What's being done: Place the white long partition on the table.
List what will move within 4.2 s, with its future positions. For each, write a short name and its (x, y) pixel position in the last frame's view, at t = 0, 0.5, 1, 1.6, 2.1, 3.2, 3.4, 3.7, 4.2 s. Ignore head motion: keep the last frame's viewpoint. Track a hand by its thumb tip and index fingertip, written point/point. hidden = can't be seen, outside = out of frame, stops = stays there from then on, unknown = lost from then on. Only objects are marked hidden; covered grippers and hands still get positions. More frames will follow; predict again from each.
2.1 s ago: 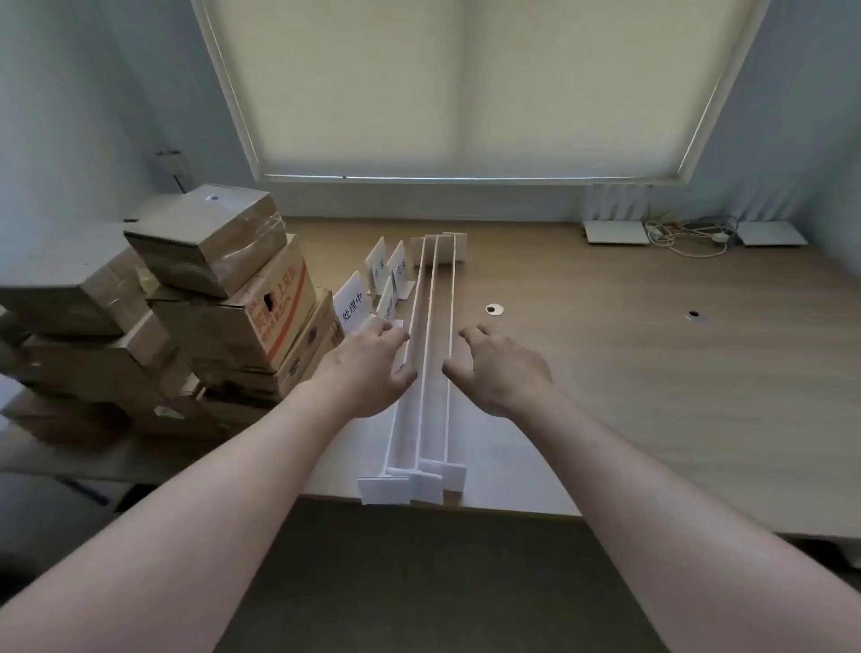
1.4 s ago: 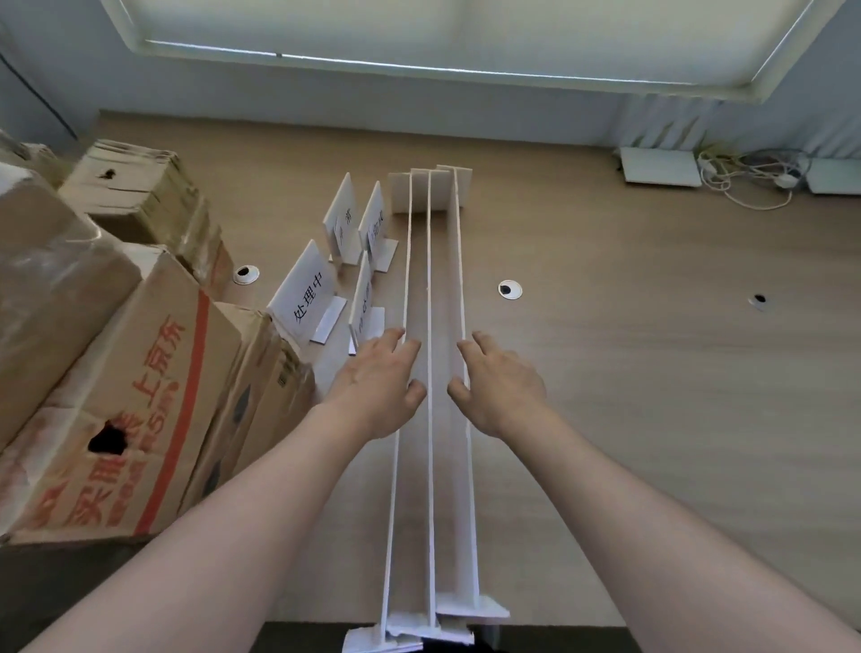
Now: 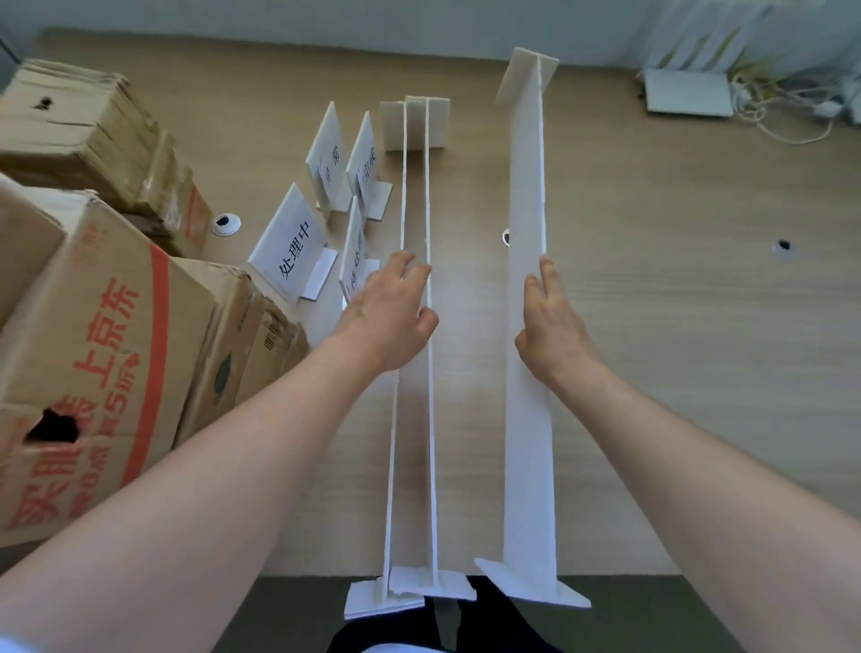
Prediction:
long white partition: (527, 316) (687, 329) outside outside outside outside outside outside outside
left hand: (424, 307)/(421, 269) (589, 320)/(586, 265) outside outside outside outside outside outside outside
right hand: (537, 334)/(532, 295) (706, 351)/(716, 325) outside outside outside outside outside outside outside

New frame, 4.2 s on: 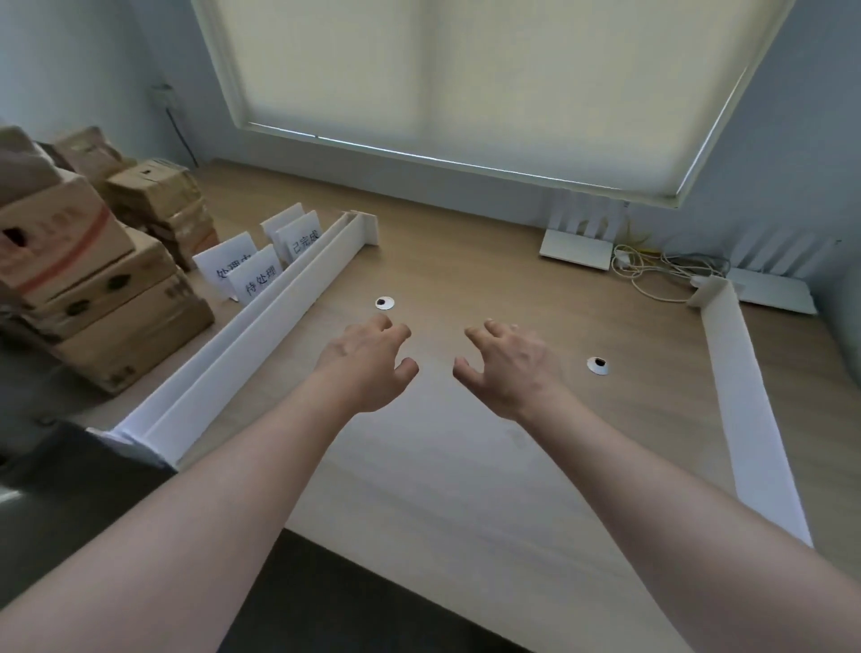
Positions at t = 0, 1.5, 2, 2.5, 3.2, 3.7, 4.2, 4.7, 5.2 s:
long white partition: (276, 320) (276, 320) (284, 332) (312, 329) (362, 324) (435, 385) (558, 395) (595, 385) (588, 394)
left hand: (411, 355)/(404, 334) (228, 297)/(242, 288) (216, 307)/(231, 296) (218, 296)/(232, 283) (229, 277)/(248, 256) (300, 325)/(321, 300) (450, 344)/(458, 317) (521, 331)/(523, 312) (538, 337)/(537, 324)
right hand: (456, 357)/(472, 339) (252, 295)/(270, 291) (262, 330)/(271, 310) (289, 328)/(293, 307) (326, 330)/(322, 313) (400, 396)/(398, 375) (554, 419)/(547, 398) (597, 396)/(592, 375) (598, 395)/(598, 365)

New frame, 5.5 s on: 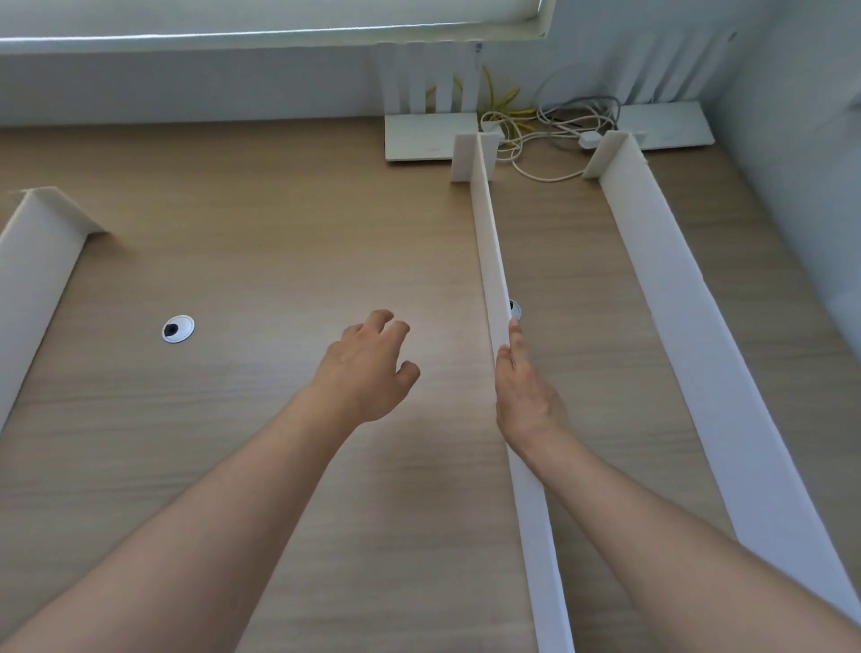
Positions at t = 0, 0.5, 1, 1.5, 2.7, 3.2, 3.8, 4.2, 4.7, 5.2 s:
long white partition: (503, 357) (507, 355) (437, 381) stops
long white partition: (30, 296) (30, 296) (30, 296) (30, 296) (30, 296) (100, 440) (100, 428) (133, 394) (203, 367) (283, 370)
left hand: (409, 359)/(401, 327) (403, 373)/(392, 341) (257, 413)/(252, 363) outside outside outside outside outside outside (6, 396)/(30, 357)
right hand: (520, 398)/(509, 351) (501, 395)/(502, 346) (358, 380)/(375, 320) outside outside outside outside outside (8, 479)/outside (183, 442)/(171, 402)

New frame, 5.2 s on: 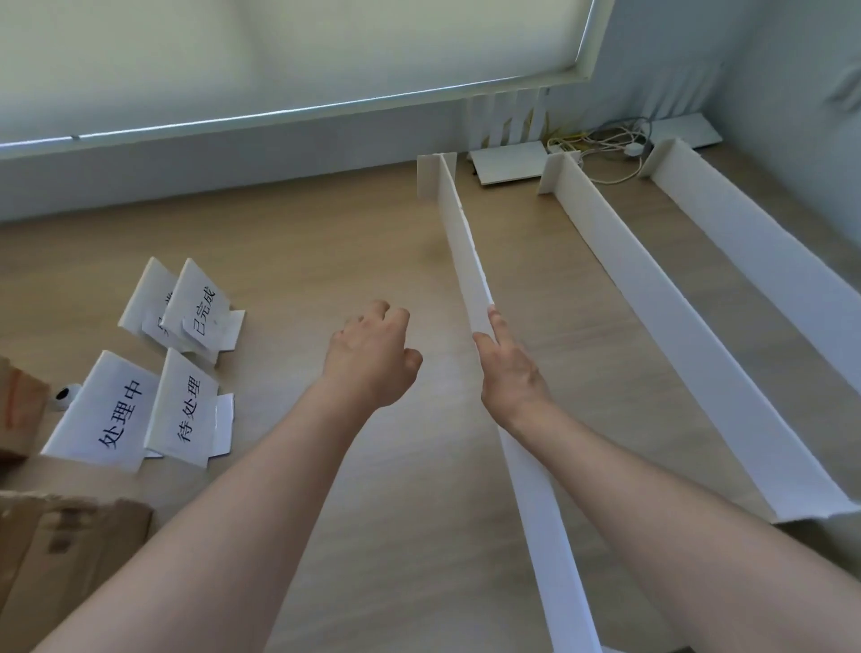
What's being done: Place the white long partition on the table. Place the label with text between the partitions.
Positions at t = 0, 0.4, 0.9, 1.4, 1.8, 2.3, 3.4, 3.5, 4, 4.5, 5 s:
long white partition: (488, 343) (517, 340) (494, 346) (491, 349) (490, 350) (504, 278) stops
white sign reading 待处理: (186, 408) (186, 408) (186, 408) (186, 408) (186, 408) (186, 408) (217, 397) (245, 374) (334, 258) (351, 215) (348, 208)
left hand: (407, 347)/(398, 324) (451, 353)/(440, 335) (426, 381)/(413, 364) (416, 396)/(402, 377) (398, 412)/(383, 392) (230, 445)/(215, 421) (158, 436)/(141, 418) (173, 409)/(158, 393) (254, 270)/(246, 258) (293, 229)/(285, 219) (279, 246)/(272, 238)
right hand: (507, 375)/(482, 351) (537, 372)/(513, 349) (516, 379)/(490, 357) (518, 382)/(491, 366) (493, 379)/(481, 347) (332, 366)/(322, 339) (220, 380)/(202, 378) (242, 355)/(226, 351) (326, 224)/(327, 226) (346, 188)/(346, 190) (338, 203)/(330, 185)

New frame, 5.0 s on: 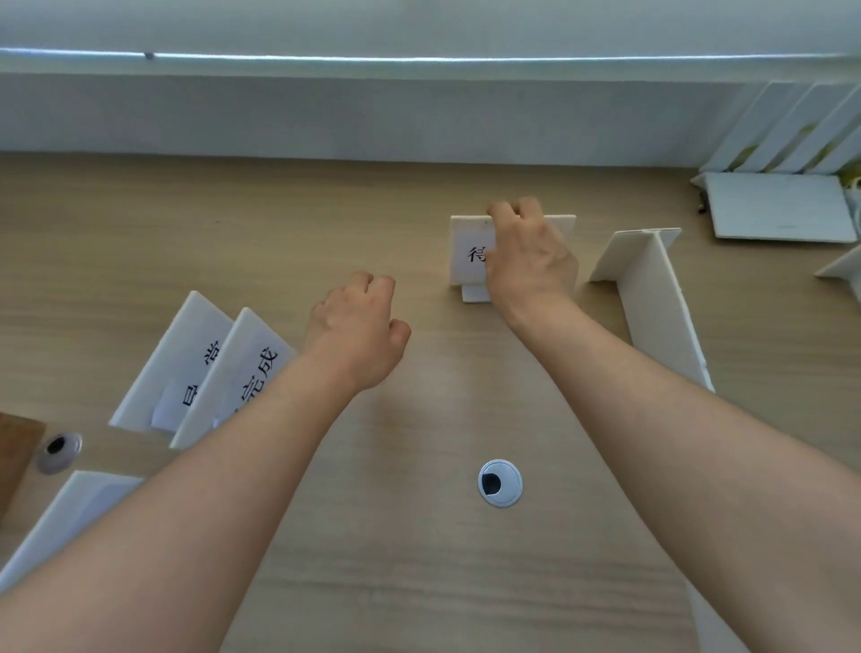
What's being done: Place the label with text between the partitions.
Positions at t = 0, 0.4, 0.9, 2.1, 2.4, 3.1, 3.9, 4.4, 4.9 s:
white sign reading 处理中: (67, 518) (67, 518) (67, 518) outside outside outside outside (785, 281) outside
left hand: (393, 319)/(382, 294) (244, 440)/(234, 392) outside outside unknown
right hand: (504, 257)/(499, 223) (372, 337)/(358, 290) (104, 564)/(66, 513) outside outside unknown

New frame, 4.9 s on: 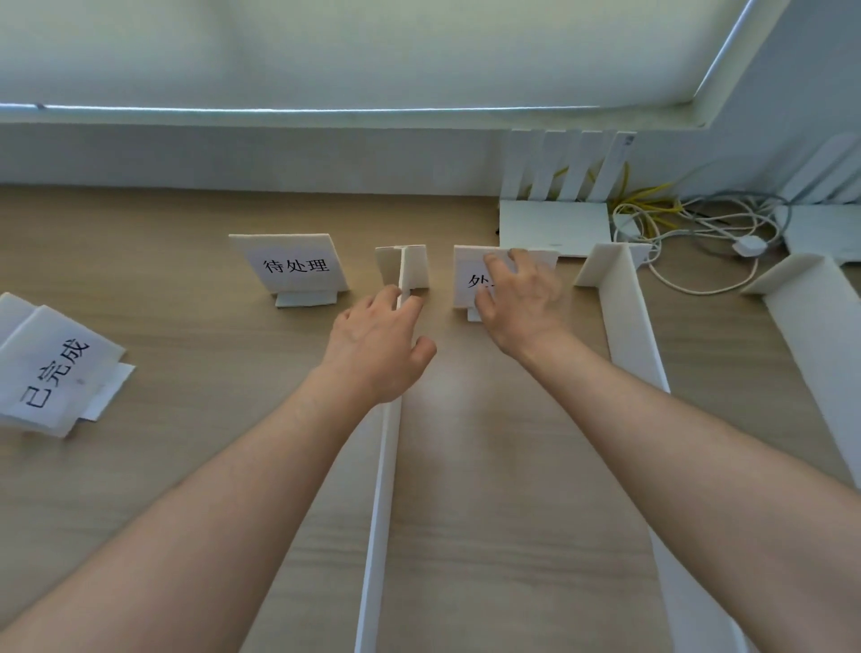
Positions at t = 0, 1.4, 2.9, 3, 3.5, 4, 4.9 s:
white sign reading 已完成: (51, 372) (51, 372) (47, 391) (45, 408) outside hidden outside
left hand: (425, 335)/(412, 307) outside outside outside outside unknown
right hand: (482, 282)/(493, 254) outside (27, 402)/(3, 376) (12, 411)/outside outside unknown

